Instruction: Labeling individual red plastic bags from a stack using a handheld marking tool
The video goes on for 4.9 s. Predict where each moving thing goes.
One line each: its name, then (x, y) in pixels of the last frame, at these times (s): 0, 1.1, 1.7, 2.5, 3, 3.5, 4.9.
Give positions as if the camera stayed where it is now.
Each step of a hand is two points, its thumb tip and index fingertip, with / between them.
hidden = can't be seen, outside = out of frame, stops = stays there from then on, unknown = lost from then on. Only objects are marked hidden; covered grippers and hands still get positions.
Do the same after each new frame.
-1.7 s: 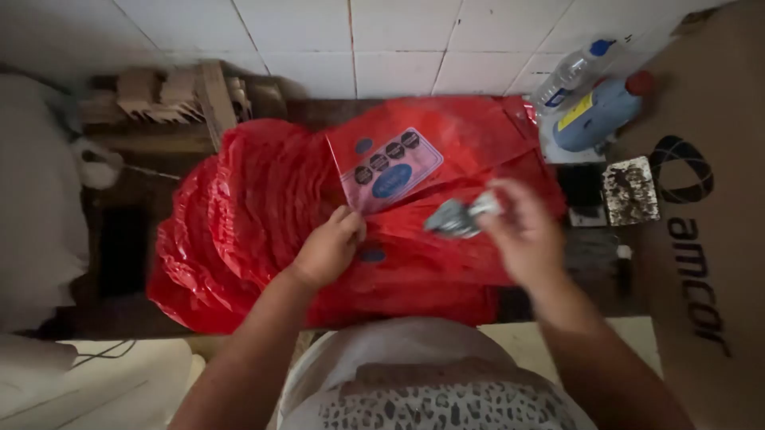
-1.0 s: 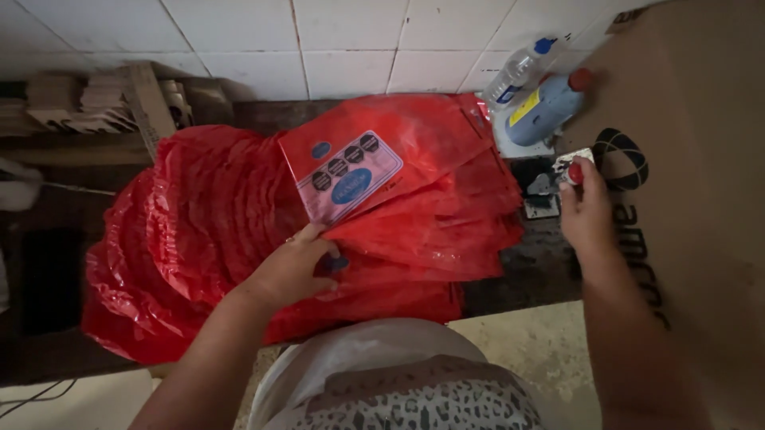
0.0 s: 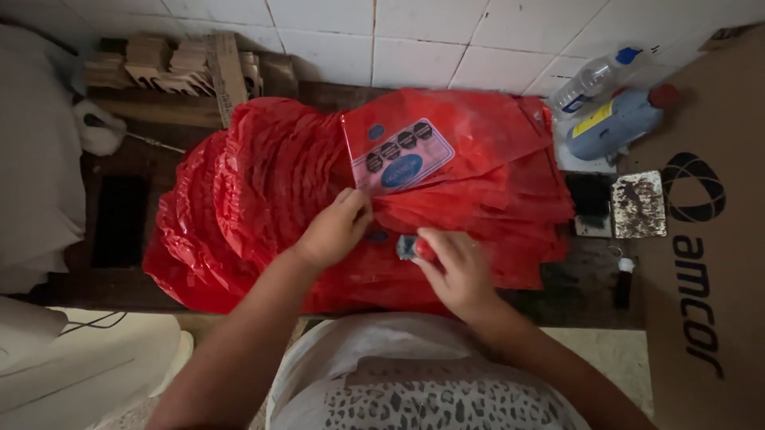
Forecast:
metal hand stamp with red knob: (415, 247) (409, 245) (483, 244) (458, 213) (410, 246) (525, 195) (488, 244)
left hand: (369, 217)/(368, 209) (384, 255)/(385, 240) (378, 242)/(377, 238) (375, 254)/(374, 244) (368, 217)/(363, 214) (362, 238)/(372, 233) (379, 238)/(374, 236)
right hand: (415, 258)/(420, 229) (409, 256)/(414, 225) (503, 254)/(518, 217) (471, 218)/(485, 184) (411, 257)/(417, 229) (540, 200)/(564, 168) (508, 239)/(517, 204)

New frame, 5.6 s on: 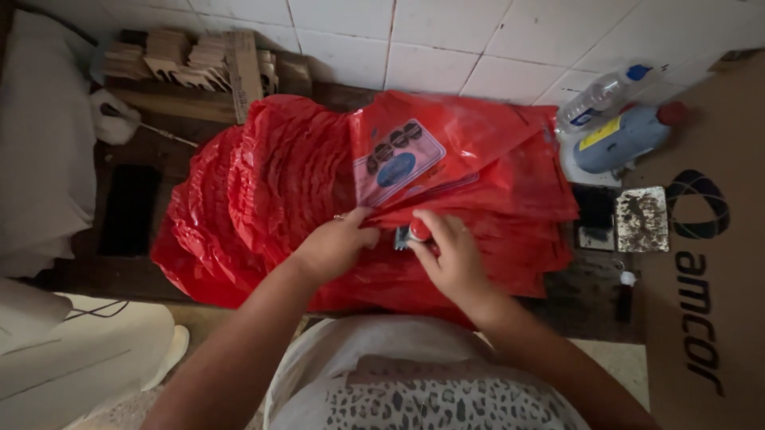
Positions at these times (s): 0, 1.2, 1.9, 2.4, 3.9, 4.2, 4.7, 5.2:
metal hand stamp with red knob: (412, 233) (431, 262) (492, 217) (413, 246) (602, 197) (637, 217) (619, 211) (425, 249)
left hand: (356, 243)/(370, 238) (374, 223)/(372, 220) (376, 240)/(374, 234) (380, 241)/(381, 226) (366, 243)/(385, 240) (372, 265)/(382, 243) (381, 234)/(375, 236) (374, 216)/(367, 210)
right hand: (410, 243)/(416, 210) (438, 270)/(448, 235) (514, 217)/(532, 185) (413, 255)/(417, 226) (621, 204)/(647, 180) (647, 225)/(666, 198) (630, 218)/(645, 192) (429, 257)/(439, 223)

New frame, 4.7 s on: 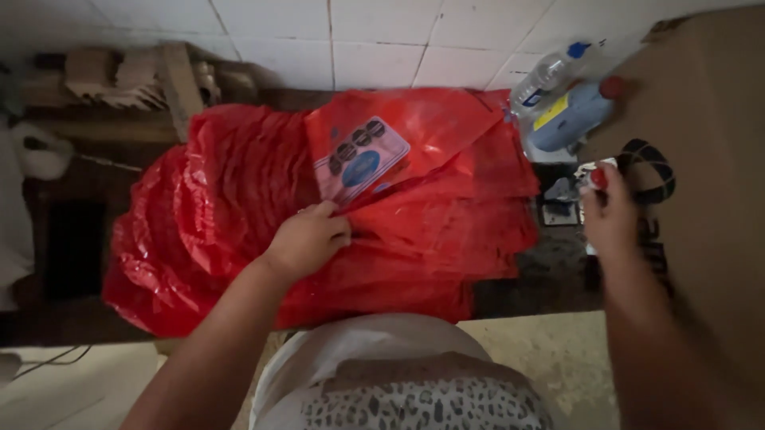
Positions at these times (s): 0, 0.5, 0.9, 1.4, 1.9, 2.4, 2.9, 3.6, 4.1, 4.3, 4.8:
metal hand stamp with red knob: (576, 185) (391, 249) (405, 224) (447, 232) (418, 245) (380, 226) (440, 232) (384, 223) (593, 179) (582, 189) (581, 177)
left hand: (347, 237)/(342, 240) (339, 220)/(331, 215) (341, 263)/(343, 237) (342, 266)/(343, 235) (341, 229)/(334, 223) (326, 244)/(328, 238) (346, 246)/(344, 241) (319, 220)/(318, 219) (332, 250)/(340, 242) (342, 258)/(344, 254) (342, 273)/(350, 248)
right hand: (587, 191)/(598, 165) (396, 256)/(401, 221) (418, 230)/(431, 192) (465, 233)/(479, 199) (434, 249)/(445, 214) (380, 230)/(384, 195) (455, 239)/(469, 201) (386, 224)/(389, 191) (604, 187)/(622, 156) (588, 196)/(603, 170) (587, 184)/(604, 161)

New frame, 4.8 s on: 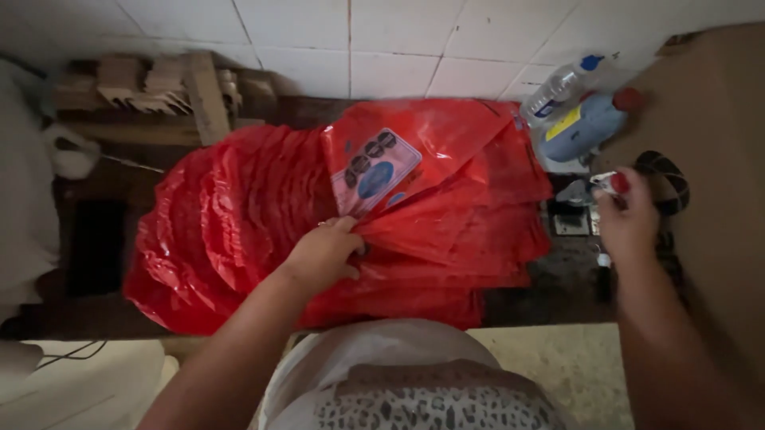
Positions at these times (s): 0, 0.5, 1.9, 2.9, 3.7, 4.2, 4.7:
metal hand stamp with red knob: (594, 188) (451, 257) (393, 253) (440, 249) (525, 204) (593, 199) (607, 178)
left hand: (353, 276)/(361, 252) (347, 259)/(345, 250) (346, 233)/(339, 230) (356, 244)/(353, 240) (344, 243)/(342, 240) (340, 252)/(359, 249) (354, 274)/(351, 260)
right hand: (600, 194)/(617, 171) (470, 259)/(481, 221) (399, 261)/(404, 227) (453, 254)/(466, 216) (537, 210)/(560, 178) (598, 206)/(612, 182) (618, 183)/(638, 159)

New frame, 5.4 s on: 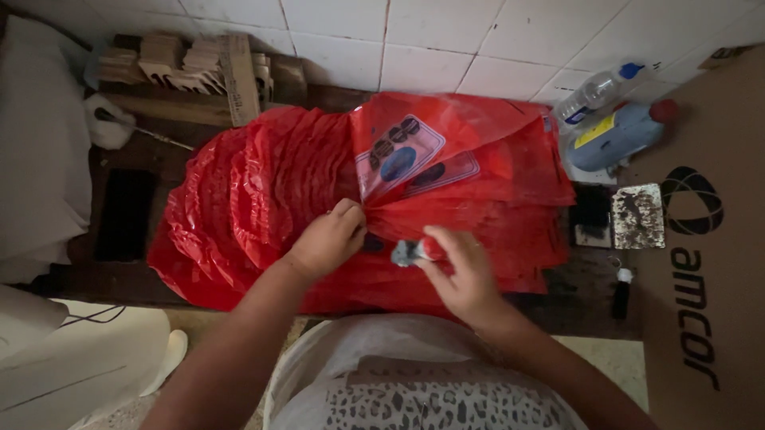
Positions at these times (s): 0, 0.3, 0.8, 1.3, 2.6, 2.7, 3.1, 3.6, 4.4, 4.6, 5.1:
metal hand stamp with red knob: (416, 251) (412, 238) (489, 245) (470, 250) (418, 224) (448, 216) (637, 208) (620, 206) (401, 244) (414, 227) (479, 241)
left hand: (355, 229)/(353, 230) (369, 256)/(373, 235) (377, 261)/(374, 249) (373, 267)/(375, 245) (360, 231)/(357, 234) (369, 244)/(366, 231) (372, 265)/(371, 243) (376, 246)/(375, 240) (367, 219)/(358, 216) (359, 248)/(363, 231) (374, 243)/(368, 237)
right hand: (419, 262)/(428, 226) (406, 243)/(413, 211) (502, 247)/(520, 215) (485, 254)/(500, 220) (418, 229)/(425, 194) (461, 224)/(476, 186) (641, 215)/(665, 188) (625, 210)/(648, 187) (397, 252)/(402, 224) (415, 231)/(425, 199) (496, 245)/(515, 209)

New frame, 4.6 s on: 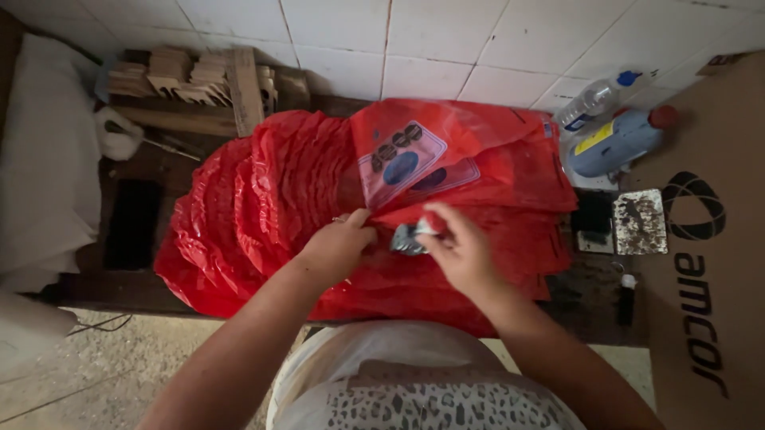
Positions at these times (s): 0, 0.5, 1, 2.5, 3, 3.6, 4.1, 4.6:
metal hand stamp with red knob: (416, 233) (481, 246) (396, 245) (409, 232) (641, 218) (618, 213) (544, 226) (407, 253)
left hand: (362, 254)/(365, 238) (377, 249)/(371, 244) (361, 240)/(360, 224) (347, 241)/(354, 235) (367, 271)/(371, 249) (368, 278)/(370, 256) (370, 246)/(365, 256) (367, 229)/(361, 225)
right hand: (417, 237)/(426, 206) (498, 250)/(515, 214) (393, 254)/(397, 224) (411, 236)/(418, 203) (651, 226)/(673, 203) (625, 218)/(642, 197) (565, 233)/(580, 205) (407, 265)/(418, 231)

